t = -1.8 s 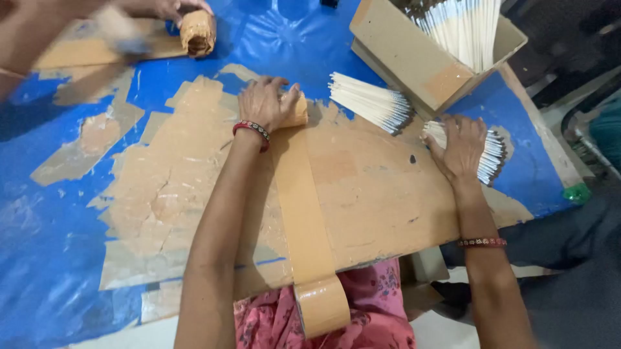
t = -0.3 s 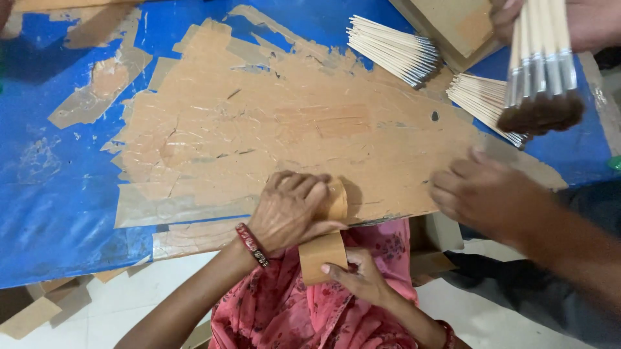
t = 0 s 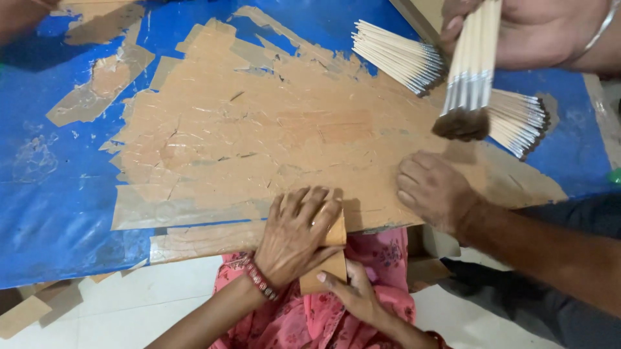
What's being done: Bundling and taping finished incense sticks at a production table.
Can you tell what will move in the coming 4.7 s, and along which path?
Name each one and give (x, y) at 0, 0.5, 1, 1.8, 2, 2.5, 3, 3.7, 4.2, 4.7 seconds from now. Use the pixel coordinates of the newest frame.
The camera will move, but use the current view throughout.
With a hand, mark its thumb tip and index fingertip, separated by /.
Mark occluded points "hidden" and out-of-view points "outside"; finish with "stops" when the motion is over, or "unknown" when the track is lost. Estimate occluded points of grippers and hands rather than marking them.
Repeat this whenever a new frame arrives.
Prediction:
brown packing tape roll: (322, 274) (333, 284) (302, 213) hidden hidden hidden hidden hidden hidden hidden
rolled wad of used brown tape: (325, 223) (307, 63) (305, 29) (310, 36) stops
left hand: (342, 248)/(335, 196) (322, 88)/(327, 49) (322, 58)/(317, 8) (318, 61)/(319, 16) stops
right hand: (352, 248)/(352, 237) (413, 192)/(411, 189) (345, 184)/(338, 184) (399, 215)/(397, 201) (397, 214)/(392, 199) (398, 209)/(394, 197) (318, 252)/(317, 233) (407, 203)/(399, 198) stops

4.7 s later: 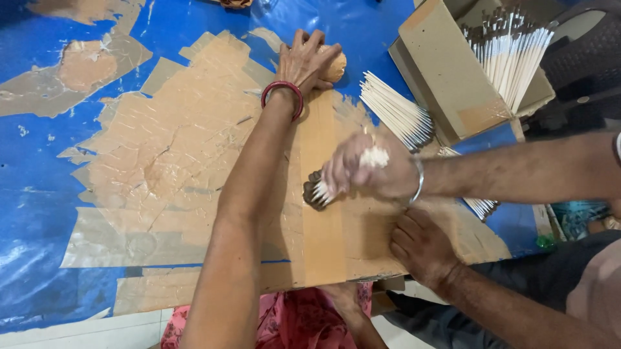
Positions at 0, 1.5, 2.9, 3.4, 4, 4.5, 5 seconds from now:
brown packing tape roll: hidden hidden (308, 271) (309, 285) (306, 292) (308, 304) (319, 319)
rolled wad of used brown tape: (325, 64) (327, 61) (326, 61) (343, 92) (340, 188) (345, 244) (345, 241)
left hand: (328, 89)/(338, 48) (330, 86)/(340, 48) (333, 61)/(344, 41) (345, 105)/(336, 86) (348, 184)/(341, 151) (350, 278)/(351, 257) (340, 269)/(366, 233)
right hand: (405, 247)/(400, 241) (404, 244)/(401, 242) (293, 270)/(306, 253) (309, 289)/(308, 281) (309, 297)/(302, 289) (313, 305)/(305, 297) (335, 333)/(322, 314)

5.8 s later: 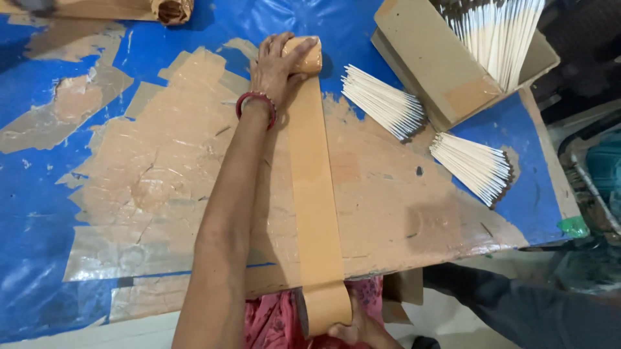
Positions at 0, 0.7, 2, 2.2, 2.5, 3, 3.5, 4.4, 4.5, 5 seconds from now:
rolled wad of used brown tape: (301, 55) (296, 72) (294, 72) (295, 72) (294, 76) (292, 72) (295, 71) stops
left hand: (302, 80)/(314, 41) (305, 97)/(297, 53) (306, 97)/(294, 54) (302, 98)/(294, 53) (300, 100)/(293, 57) (293, 94)/(292, 58) (294, 93)/(295, 55) (305, 98)/(296, 53) stops
right hand: (333, 330)/(324, 296) (309, 290)/(313, 276) (397, 253)/(392, 241) (398, 254)/(394, 243) (400, 240)/(398, 242) (401, 237)/(400, 240) (394, 240)/(399, 237) (402, 240)/(399, 241) (380, 242)/(378, 233) (407, 236)/(404, 243)

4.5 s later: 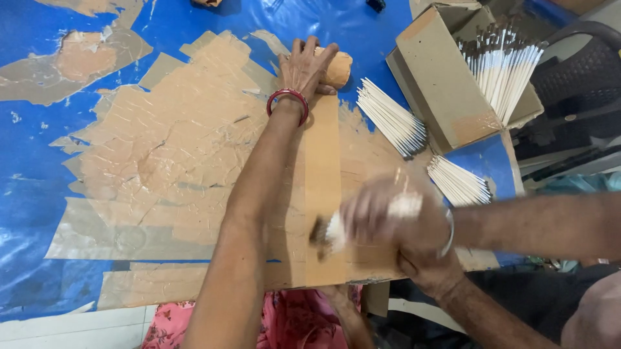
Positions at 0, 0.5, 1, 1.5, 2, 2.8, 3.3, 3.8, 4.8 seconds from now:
left hand: (332, 94)/(335, 49) (333, 95)/(336, 52) (330, 92)/(334, 51) (321, 82)/(333, 51) (329, 93)/(333, 55) stops
right hand: (387, 251)/(387, 241) (413, 249)/(411, 255) (406, 245)/(410, 253) (412, 252)/(411, 256) (410, 257)/(410, 256) (405, 249)/(406, 249) (413, 256)/(408, 254) (405, 260)/(403, 250) (399, 252)/(399, 249)

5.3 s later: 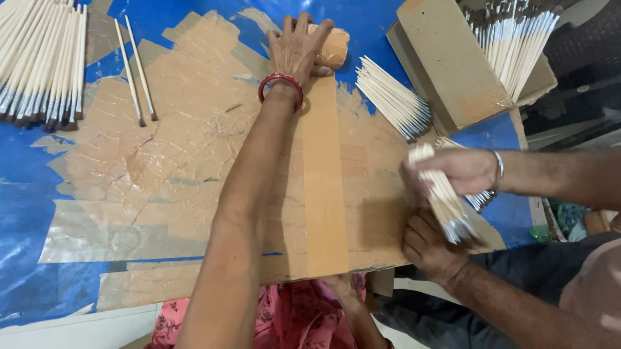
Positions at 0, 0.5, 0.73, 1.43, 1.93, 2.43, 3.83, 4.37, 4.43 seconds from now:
brown packing tape roll: hidden hidden hidden (312, 279) (324, 303) (314, 319) (320, 318) (311, 290) (313, 292)
rolled wad of used brown tape: (327, 47) (327, 48) (326, 48) (328, 66) (334, 135) (348, 211) (322, 41) (322, 47) (321, 49)
left hand: (329, 74)/(329, 27) (333, 72)/(332, 22) (337, 49)/(332, 16) (339, 64)/(331, 45) (344, 136)/(334, 112) (355, 231)/(349, 185) (325, 70)/(340, 31) (322, 75)/(336, 31) (321, 75)/(335, 31)
right hand: (408, 249)/(404, 231) (415, 262)/(414, 251) (409, 261)/(410, 252) (421, 224)/(431, 220) (420, 248)/(427, 248) (419, 246)/(424, 241) (433, 215)/(434, 210) (397, 257)/(400, 255) (396, 260)/(399, 256)

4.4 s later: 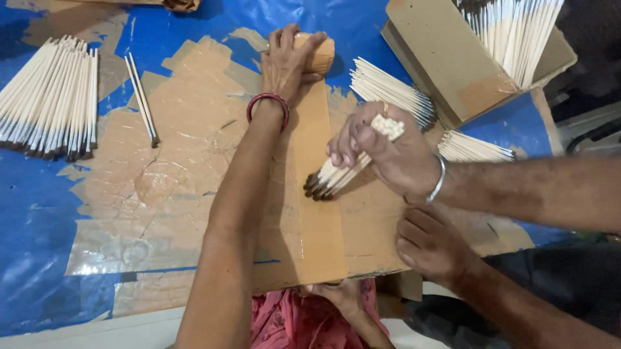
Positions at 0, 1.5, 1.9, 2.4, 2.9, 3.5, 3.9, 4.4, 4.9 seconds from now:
left hand: (316, 78)/(322, 34) (313, 84)/(326, 44) stops
right hand: (405, 249)/(407, 245) (405, 255)/(405, 251) (402, 256)/(400, 247) (405, 256)/(405, 249) (404, 257)/(402, 248) (407, 263)/(409, 253) (406, 262)/(408, 252) (407, 266)/(408, 256) (404, 260)/(404, 251)

